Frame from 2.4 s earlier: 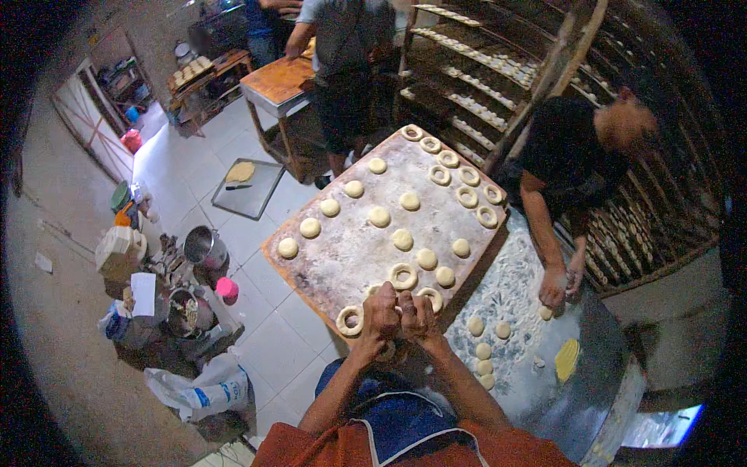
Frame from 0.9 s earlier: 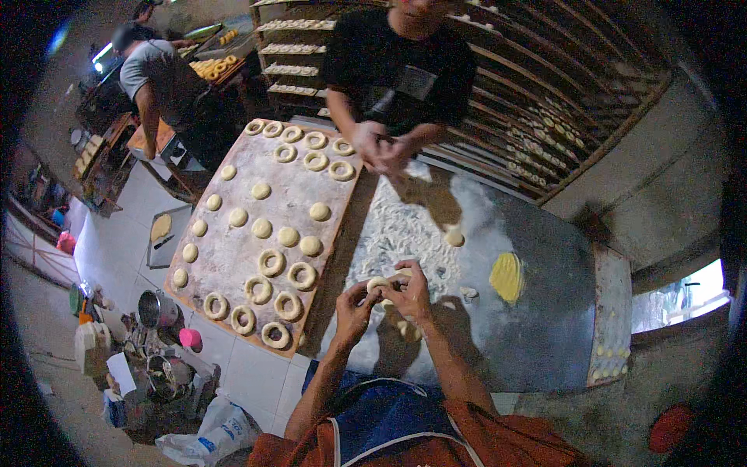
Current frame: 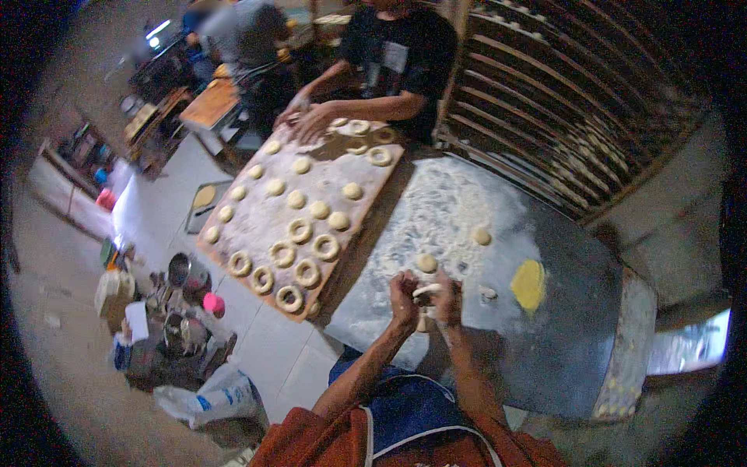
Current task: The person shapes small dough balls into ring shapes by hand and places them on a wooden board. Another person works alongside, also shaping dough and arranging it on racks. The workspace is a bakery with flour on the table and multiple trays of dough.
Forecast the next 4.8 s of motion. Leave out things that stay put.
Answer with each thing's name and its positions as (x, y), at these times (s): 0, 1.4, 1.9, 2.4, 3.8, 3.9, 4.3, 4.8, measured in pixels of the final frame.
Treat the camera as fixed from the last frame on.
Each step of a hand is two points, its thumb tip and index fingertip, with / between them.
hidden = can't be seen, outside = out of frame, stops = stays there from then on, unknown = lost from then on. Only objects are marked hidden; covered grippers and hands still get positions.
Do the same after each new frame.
dough piece: (427, 288) (265, 240) (256, 240) stops
dough piece: (379, 283) (379, 283) (407, 288) (413, 278) (384, 275) (366, 277) (346, 267) (274, 227)
left hand: (398, 270)/(408, 278) (250, 228)/(248, 234) (262, 233)/(252, 222) (413, 281)/(414, 278) (377, 260)/(379, 273) (349, 256)/(360, 268) (346, 255)/(341, 261) (257, 219)/(263, 230)
right hand: (437, 278)/(427, 282) (283, 248)/(288, 218) (417, 295)/(422, 285) (416, 287)/(438, 267) (386, 272)/(390, 284) (375, 265)/(373, 277) (347, 254)/(352, 271) (274, 234)/(283, 225)

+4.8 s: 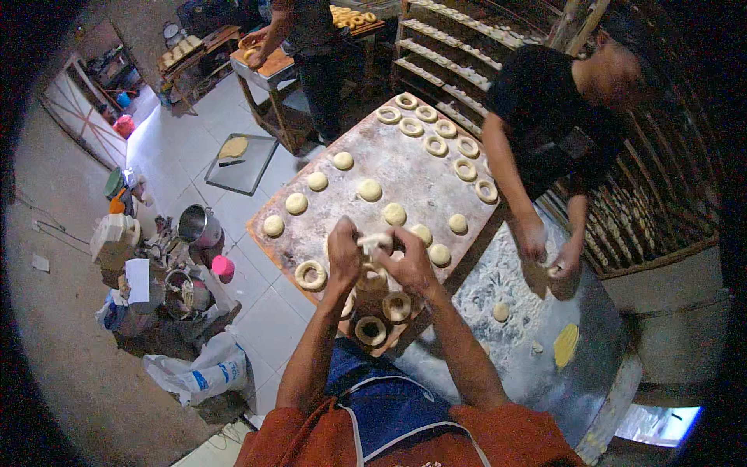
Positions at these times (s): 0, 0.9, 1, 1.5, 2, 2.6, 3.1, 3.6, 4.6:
dough piece: (273, 225) (286, 215) (277, 219) (254, 220) (512, 318) (537, 360) (522, 352) (481, 333) (320, 281)
dough piece: (296, 203) (306, 190) (333, 207) (484, 300) (518, 319) (501, 312) stops
left hand: (349, 223)/(352, 238) (284, 221)/(281, 208) (279, 227)/(271, 220) (258, 227)/(255, 220) (499, 313)/(493, 300) (527, 349)/(528, 343) (516, 335)/(512, 321) (465, 308)/(468, 320) (314, 259)/(313, 265)
right hand: (374, 253)/(383, 242) (299, 199)/(298, 192) (296, 203)/(298, 201) (475, 302)/(481, 298) (517, 318)/(525, 317) (526, 363)/(535, 337) (524, 341)/(511, 335) (493, 315)/(477, 314) (324, 271)/(328, 274)

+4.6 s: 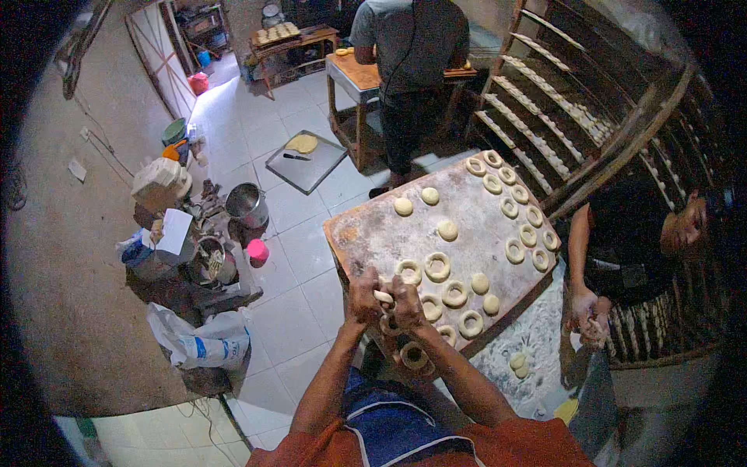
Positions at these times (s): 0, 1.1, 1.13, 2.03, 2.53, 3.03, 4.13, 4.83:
dough piece: (384, 297) (360, 258) stops
dough piece: (522, 370) (520, 373) (521, 372) (519, 406) (521, 398) (473, 347) (354, 236) (394, 245)
left hand: (382, 275)/(377, 280) (399, 273)/(399, 259) (419, 288)/(422, 273) (524, 399)/(517, 385) (517, 389)/(515, 383) (464, 332)/(467, 344) (374, 222)/(367, 215) (492, 361)/(495, 346)
right hand: (389, 288)/(387, 293) (522, 385)/(530, 380) (523, 380)/(530, 376) (513, 412)/(534, 394) (544, 393)/(529, 397) (489, 337)/(481, 340) (419, 268)/(443, 242) (496, 405)/(503, 398)

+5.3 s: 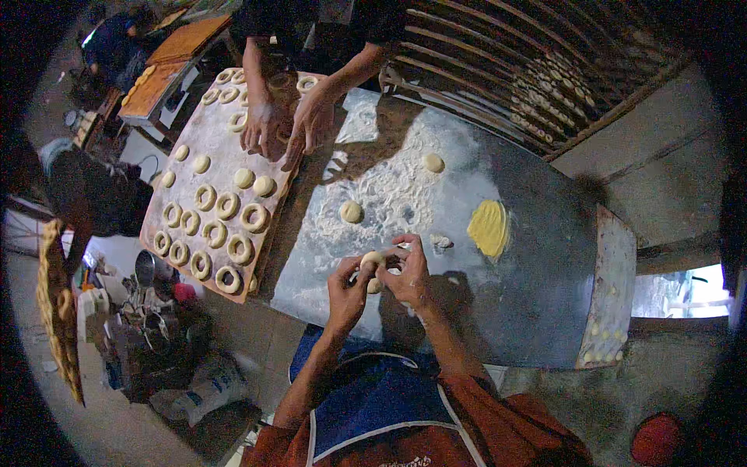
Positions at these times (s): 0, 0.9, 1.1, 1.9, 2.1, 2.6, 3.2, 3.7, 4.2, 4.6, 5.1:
dough piece: (373, 260) (391, 268) (386, 264) (272, 238) (219, 227) (196, 194) (182, 190) stops
dough piece: (373, 285) hidden hidden hidden hidden hidden (376, 287) (382, 282) (401, 285) (368, 266) (301, 249)
left hand: (370, 263)/(373, 261) (356, 254)/(369, 261) (378, 247)/(379, 256) (255, 218)/(265, 221) (208, 217)/(210, 216) (175, 185)/(172, 186) (196, 189)/(183, 179) (381, 285)/(380, 279) (393, 295)/(389, 280) (355, 247)/(361, 259) (287, 228)/(288, 219)
right hand: (375, 272)/(394, 240) (405, 255)/(391, 268) (392, 249)/(379, 268) (254, 222)/(279, 241) (201, 214)/(224, 226) (204, 205)/(208, 164) (388, 287)/(388, 274) (382, 294)/(406, 268) (409, 266)/(398, 261) (371, 249)/(371, 261) (290, 244)/(285, 234)

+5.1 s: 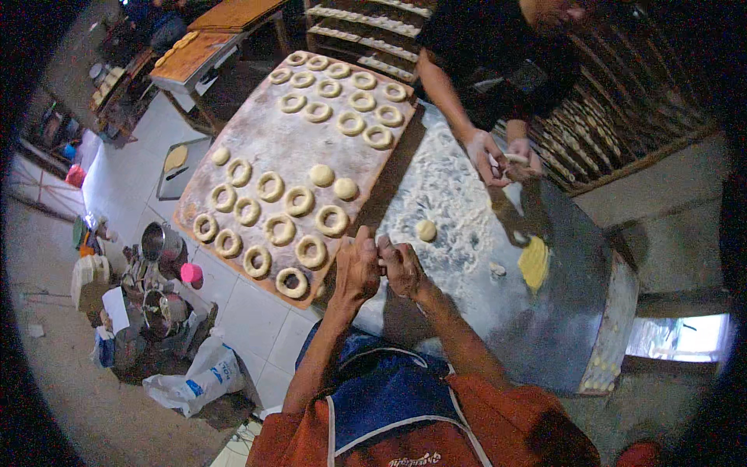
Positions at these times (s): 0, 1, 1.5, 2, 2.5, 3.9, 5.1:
dough piece: (382, 262) (195, 225) (190, 219) (185, 212) stops
dough piece: (426, 230) (426, 230) (426, 230) (422, 232) (450, 276) (322, 243) (196, 186)
left hand: (375, 240)/(368, 229) (177, 218)/(180, 223) (182, 212)/(180, 210) (317, 212)/(318, 202) (449, 275)/(449, 265) (290, 226)/(300, 242) (195, 189)/(187, 185)
right hand: (378, 256)/(370, 244) (180, 229)/(192, 216) (330, 255)/(330, 236) (420, 237)/(433, 233) (448, 281)/(465, 249) (324, 239)/(329, 218) (279, 183)/(282, 163)

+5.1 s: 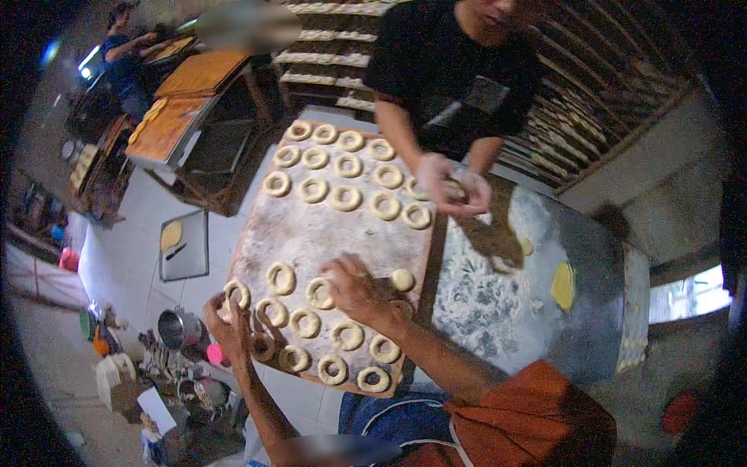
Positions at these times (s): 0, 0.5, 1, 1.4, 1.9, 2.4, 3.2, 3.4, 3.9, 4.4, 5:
dough piece: (402, 279) (452, 285) (499, 321) (506, 342) (503, 343) (481, 344) (429, 361) (429, 354) (417, 337) (381, 310) (263, 224)
left hand: (235, 300)/(222, 296) (353, 322)/(346, 318) (488, 327)/(480, 320) (499, 340)/(495, 336) (483, 338)/(477, 331) (458, 327)/(465, 333) (408, 334)/(409, 336) (412, 330)/(412, 334) (401, 310)/(408, 312) (363, 289)/(368, 299) (266, 221)/(266, 222)
right hand: (334, 285)/(331, 262) (440, 287)/(445, 276) (490, 325)/(495, 313) (497, 347)/(503, 320) (511, 320)/(501, 333) (474, 333)/(472, 347) (418, 361)/(427, 364) (433, 353)/(431, 358) (421, 334)/(427, 340) (383, 310)/(393, 313) (344, 248)/(348, 227)

